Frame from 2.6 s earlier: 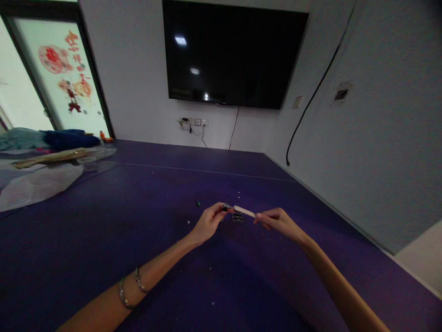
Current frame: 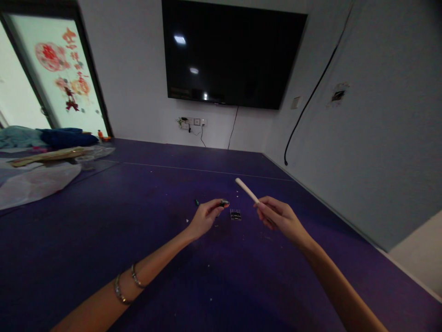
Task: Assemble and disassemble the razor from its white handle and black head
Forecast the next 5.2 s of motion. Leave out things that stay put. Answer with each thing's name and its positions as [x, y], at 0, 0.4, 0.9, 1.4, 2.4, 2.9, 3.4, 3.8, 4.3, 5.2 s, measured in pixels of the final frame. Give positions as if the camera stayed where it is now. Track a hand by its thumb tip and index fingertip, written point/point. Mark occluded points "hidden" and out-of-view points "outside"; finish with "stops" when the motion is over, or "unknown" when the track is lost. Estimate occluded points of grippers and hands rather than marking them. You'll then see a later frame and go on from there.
black and grey razor handle: [222, 206] [221, 211] [220, 216] [223, 217] [224, 220] [225, 220] [221, 224] [219, 222] [220, 226] [221, 228]
long white handle: [250, 194] [241, 224] [231, 232] [233, 227] [237, 227] [235, 229] [248, 191] [230, 204] [232, 205] [235, 208]
left hand: [224, 207]/[229, 204] [225, 207]/[230, 205] [226, 208]/[231, 207] [228, 210]/[232, 211] [231, 212]/[235, 215] [230, 212]/[234, 214] [229, 214]/[228, 220] [224, 213]/[224, 220] [226, 217]/[225, 221] [226, 219]/[224, 221]
right hand: [260, 205]/[257, 210] [240, 217]/[235, 226] [233, 236]/[226, 249] [233, 232]/[227, 243] [237, 233]/[231, 244] [236, 234]/[231, 243] [250, 193]/[247, 195] [241, 206]/[239, 208] [242, 208]/[239, 210] [245, 210]/[242, 213]

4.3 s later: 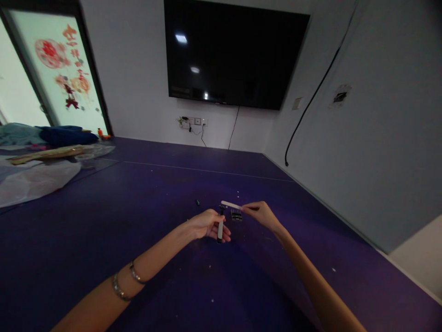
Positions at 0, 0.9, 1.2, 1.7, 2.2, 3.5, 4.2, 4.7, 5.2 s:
black and grey razor handle: [221, 226] [221, 228] [223, 228] [223, 227] [221, 215] stops
long white handle: [233, 206] [237, 208] [237, 208] [242, 204] [247, 191] [229, 233] stops
left hand: [227, 217]/[226, 222] [227, 220]/[225, 222] [227, 219]/[226, 222] [229, 218]/[227, 220] [227, 209]/[227, 209] stops
right hand: [243, 208]/[240, 211] [246, 210]/[243, 213] [247, 210]/[244, 213] [251, 207]/[248, 208] [250, 200]/[246, 194] [229, 226]/[229, 228] [240, 212]/[236, 212] [240, 215]/[236, 214] [241, 211]/[237, 212]

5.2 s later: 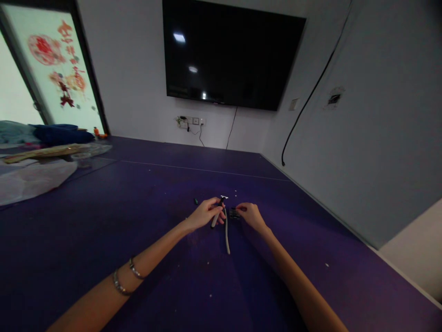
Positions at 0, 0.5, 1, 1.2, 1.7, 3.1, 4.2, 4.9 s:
black and grey razor handle: [216, 215] [217, 215] [220, 217] [220, 218] [220, 219] [220, 218] [213, 205] [220, 223]
black razor head: [233, 210] [232, 200] [224, 197] [223, 197] [223, 197] [222, 198] [215, 185] [218, 210]
left hand: [225, 208]/[224, 208] [225, 210]/[223, 208] [228, 216]/[219, 212] [229, 217]/[220, 213] [229, 217]/[219, 212] [228, 215]/[226, 216] [218, 195]/[220, 198] [207, 189]/[206, 192]
right hand: [238, 210]/[234, 210] [239, 203]/[234, 200] [232, 200]/[227, 199] [231, 199]/[227, 198] [231, 199]/[225, 199] [230, 200]/[224, 200] [210, 216]/[213, 226] [220, 229]/[223, 237]

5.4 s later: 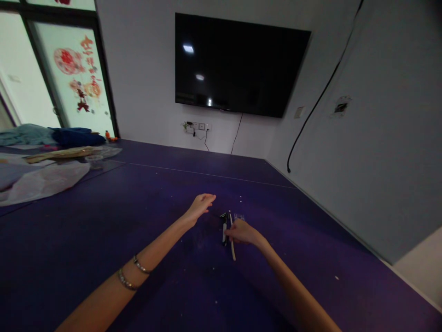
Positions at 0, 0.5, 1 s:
left hand: [216, 196]/[215, 198] [198, 208]/[199, 200] [203, 209]/[204, 202]
right hand: [227, 232]/[232, 241] [249, 220]/[249, 223] [248, 220]/[248, 224]

